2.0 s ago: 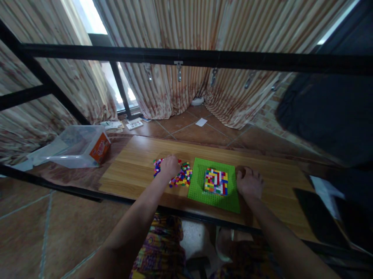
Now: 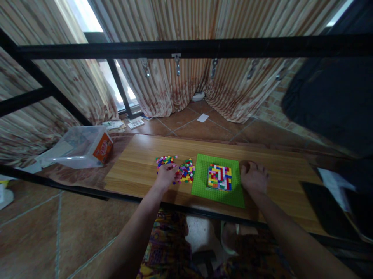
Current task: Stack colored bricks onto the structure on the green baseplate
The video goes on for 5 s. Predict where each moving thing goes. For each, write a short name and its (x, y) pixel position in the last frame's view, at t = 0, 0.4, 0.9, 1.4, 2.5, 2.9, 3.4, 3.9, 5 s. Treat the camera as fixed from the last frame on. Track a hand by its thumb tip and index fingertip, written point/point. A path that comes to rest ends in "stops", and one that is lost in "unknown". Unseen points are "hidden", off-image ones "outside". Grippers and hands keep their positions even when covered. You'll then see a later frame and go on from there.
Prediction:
small red brick: hidden hidden hidden hidden hidden (182, 164) (202, 168) (209, 170) (208, 167)
left hand: (183, 165)/(179, 168) (177, 163)/(177, 165) (178, 163)/(178, 166) (179, 164)/(177, 165) (179, 167)/(180, 162) (182, 166)/(185, 165) (202, 171)/(205, 165) (213, 173)/(209, 161) (207, 167)/(209, 164)

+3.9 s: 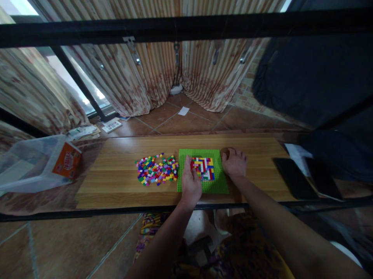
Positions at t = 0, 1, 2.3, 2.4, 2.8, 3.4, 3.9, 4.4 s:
left hand: (195, 167)/(190, 156) (189, 162)/(191, 158) (197, 165)/(195, 157) (198, 164)/(196, 158) (199, 164)/(196, 159) (192, 169)/(190, 164) (197, 179)/(196, 171) (173, 170)/(174, 165)

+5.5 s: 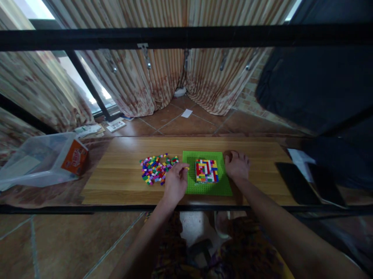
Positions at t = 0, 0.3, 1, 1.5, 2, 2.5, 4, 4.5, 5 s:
small yellow brick: (187, 168) (195, 166) (200, 166) (198, 166) hidden hidden hidden hidden hidden
left hand: (185, 170)/(190, 168) (194, 169)/(198, 168) (198, 168)/(202, 166) (197, 167)/(202, 166) (200, 164)/(198, 159) (200, 164)/(199, 159) (180, 165)/(183, 166) (196, 169)/(202, 167) (202, 167)/(201, 166)

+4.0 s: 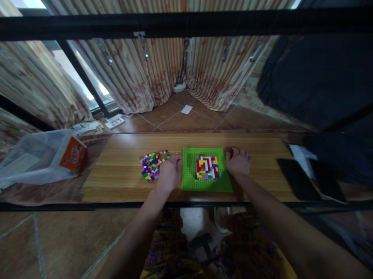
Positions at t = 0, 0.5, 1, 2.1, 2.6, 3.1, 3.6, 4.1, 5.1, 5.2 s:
left hand: (180, 162)/(183, 163) (196, 166)/(203, 164) (202, 164)/(202, 163) (202, 165)/(203, 166) (204, 165)/(205, 165) (199, 162)/(197, 155) (202, 162)/(200, 155) (184, 162)/(186, 159) (166, 163)/(168, 164) (166, 163)/(168, 163)

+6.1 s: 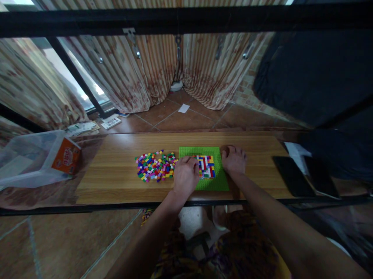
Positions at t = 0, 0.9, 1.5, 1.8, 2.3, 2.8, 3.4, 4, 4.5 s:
small pale brick: hidden hidden hidden (192, 174) (197, 163) (198, 162) (198, 161) (191, 160) (198, 161)
left hand: (197, 164)/(199, 165) (193, 192)/(195, 188) (194, 192)/(196, 195) (194, 176)/(196, 176) (197, 166)/(199, 166) (196, 164)/(199, 165) (196, 163)/(200, 164) (190, 161)/(191, 161) (196, 164)/(199, 164)

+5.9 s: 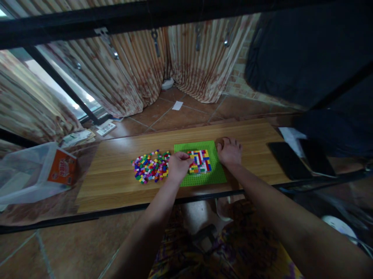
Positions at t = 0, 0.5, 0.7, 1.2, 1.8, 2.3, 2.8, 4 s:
small blue brick: hidden hidden hidden hidden hidden (173, 175) (210, 168) (207, 160)
left hand: (192, 160)/(191, 159) (193, 160)/(191, 161) (169, 166)/(171, 167) (117, 180)/(118, 173) (122, 173)/(122, 169) stops
right hand: (220, 144)/(223, 140) (220, 145)/(223, 141) (221, 145)/(221, 141) (201, 182)/(198, 177) (165, 171)/(162, 168) (171, 178)/(171, 172) (209, 171)/(211, 164) (206, 159)/(210, 157)

